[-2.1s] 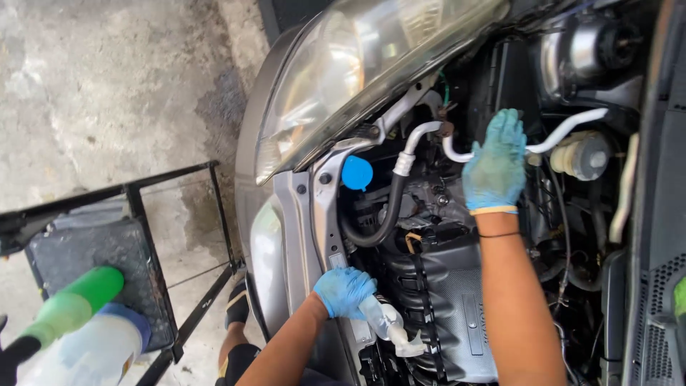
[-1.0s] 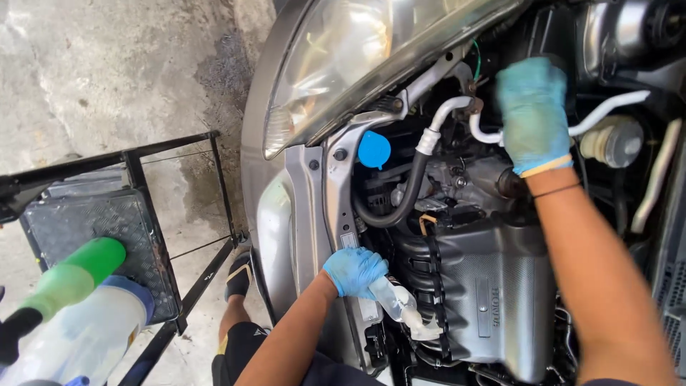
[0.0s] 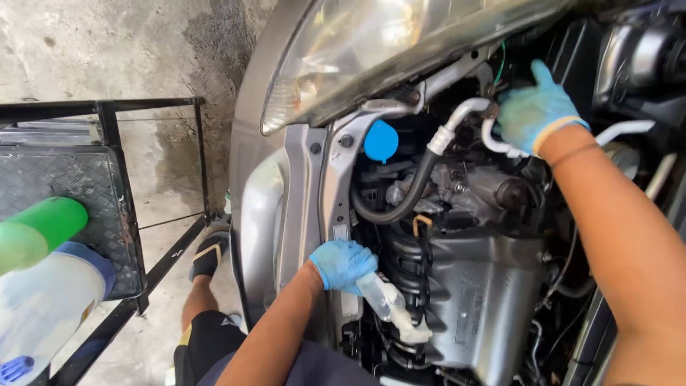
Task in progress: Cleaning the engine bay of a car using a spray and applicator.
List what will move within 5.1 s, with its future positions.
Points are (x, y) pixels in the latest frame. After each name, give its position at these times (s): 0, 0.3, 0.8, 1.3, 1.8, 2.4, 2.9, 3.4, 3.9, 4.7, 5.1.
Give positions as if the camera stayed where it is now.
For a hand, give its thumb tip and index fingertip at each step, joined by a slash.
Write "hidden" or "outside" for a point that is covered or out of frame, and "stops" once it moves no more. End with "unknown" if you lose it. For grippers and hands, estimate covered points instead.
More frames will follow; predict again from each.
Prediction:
small clear spray bottle: (384, 298) (381, 309) (382, 303) (379, 299) (379, 296) (376, 298) (377, 296) (382, 295) (383, 297) (372, 293) (372, 287)
round black foam applicator pad: (519, 101) (556, 90) (534, 115) (545, 119) (556, 123) (552, 112) (586, 52) (567, 97) (584, 43) (509, 204) (532, 183)
right hand: (519, 128)/(525, 131) (542, 133)/(524, 114) (536, 158)/(523, 147) (583, 97)/(583, 69) (504, 114)/(568, 104) (510, 109)/(566, 86) (551, 79)/(590, 32) (548, 121)/(554, 92) (538, 81)/(541, 67) (529, 200)/(545, 190) (531, 142)/(521, 141)

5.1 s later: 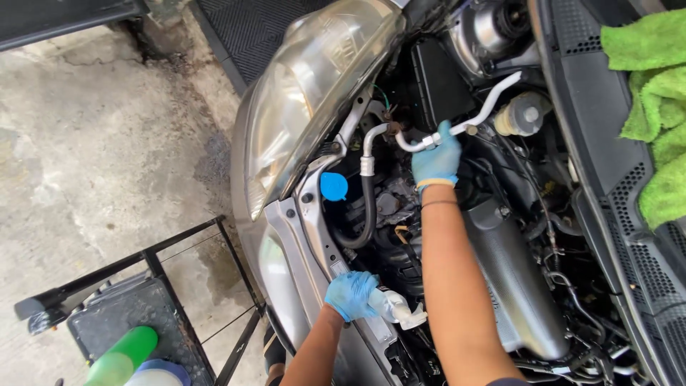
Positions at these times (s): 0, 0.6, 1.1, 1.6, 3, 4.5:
small clear spray bottle: (386, 305) (387, 309) (380, 317) (379, 309) (380, 312) (387, 311)
round black foam applicator pad: (447, 160) (452, 121) (450, 90) (524, 287) (523, 208) (466, 167)
right hand: (447, 127)/(442, 130) (430, 147)/(458, 125) (411, 100)/(451, 80) (519, 294)/(563, 285) (532, 215)/(518, 209) (475, 174)/(457, 165)

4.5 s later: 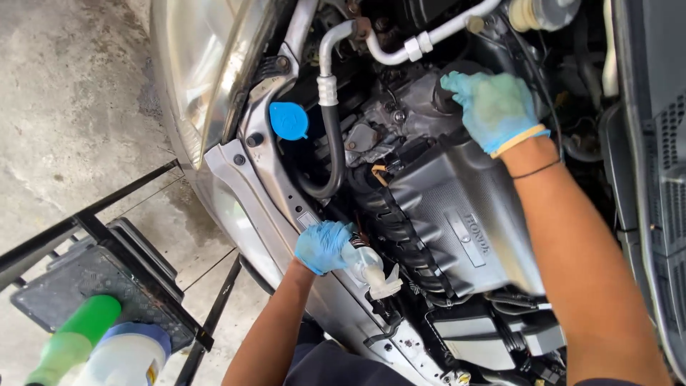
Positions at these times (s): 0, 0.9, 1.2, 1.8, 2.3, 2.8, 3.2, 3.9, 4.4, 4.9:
round black foam applicator pad: (463, 84) (503, 87) (464, 99) (475, 56) (477, 64) (478, 70) (489, 77) (433, 111) (335, 145) (338, 158)
right hand: (474, 93)/(450, 81) (494, 95)/(503, 79) (441, 117)/(457, 112) (480, 77)/(462, 59) (478, 74)/(452, 66) (488, 81)/(495, 70) (493, 81)/(503, 75) (447, 123)/(435, 92) (327, 173)/(321, 148) (332, 180)/(316, 167)

